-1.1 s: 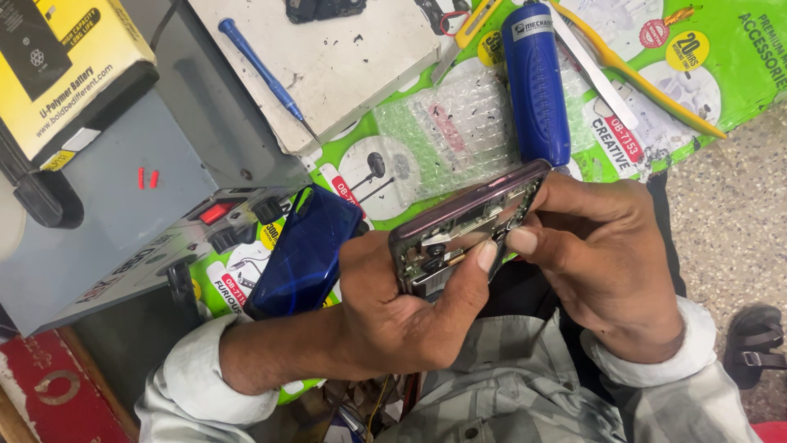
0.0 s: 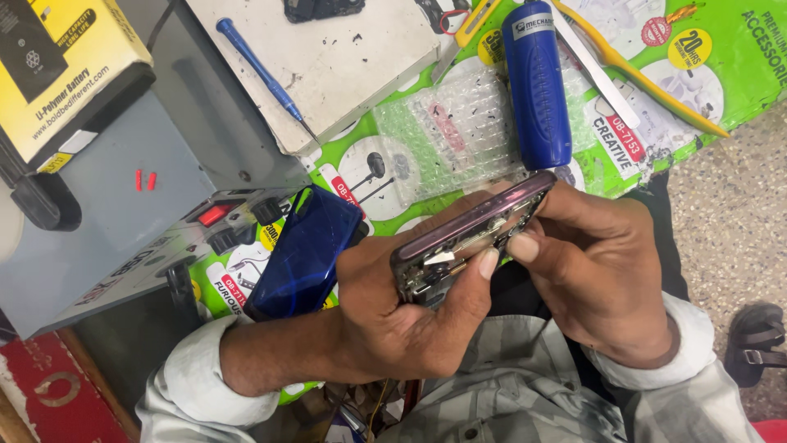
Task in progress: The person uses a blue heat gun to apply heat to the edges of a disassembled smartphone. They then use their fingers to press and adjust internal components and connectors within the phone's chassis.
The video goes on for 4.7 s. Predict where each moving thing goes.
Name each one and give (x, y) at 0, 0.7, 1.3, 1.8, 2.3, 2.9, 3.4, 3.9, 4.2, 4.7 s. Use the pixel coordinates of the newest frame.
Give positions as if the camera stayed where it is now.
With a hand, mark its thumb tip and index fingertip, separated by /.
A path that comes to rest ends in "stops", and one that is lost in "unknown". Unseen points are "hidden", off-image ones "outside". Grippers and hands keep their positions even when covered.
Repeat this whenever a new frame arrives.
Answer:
disassembled smartphone: (470, 240) (475, 231) (483, 231) (456, 229) (452, 225) (458, 211) (473, 215) (467, 205) (486, 216) (483, 208)
left hand: (486, 263)/(484, 216) (487, 257)/(494, 230) (492, 253)/(504, 227) (476, 237)/(491, 217) (467, 235)/(485, 206) (469, 239)/(475, 212) (470, 254)/(479, 213) (465, 238)/(469, 193) (473, 258)/(484, 199) (465, 233)/(480, 168)
right hand: (520, 246)/(501, 198) (518, 232)/(515, 213) (528, 222)/(520, 202) (505, 232)/(511, 194) (508, 224)/(502, 188) (504, 206)/(489, 174) (500, 223)/(502, 202) (492, 205)/(488, 177) (492, 223)/(500, 196) (477, 202)/(478, 177)

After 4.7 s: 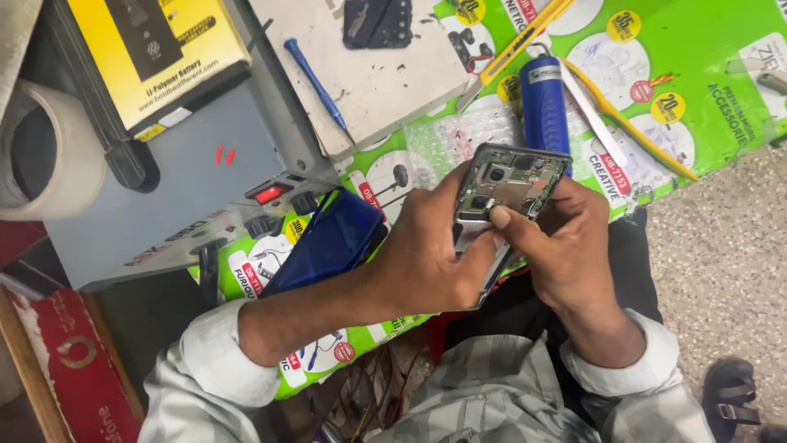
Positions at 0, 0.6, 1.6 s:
disassembled smartphone: (504, 215) (512, 232) (504, 233)
left hand: (490, 233)/(507, 178) (505, 249)/(530, 171) (518, 243)/(545, 153)
right hand: (498, 212)/(499, 191) (540, 197)/(524, 181) (540, 218)/(527, 185)

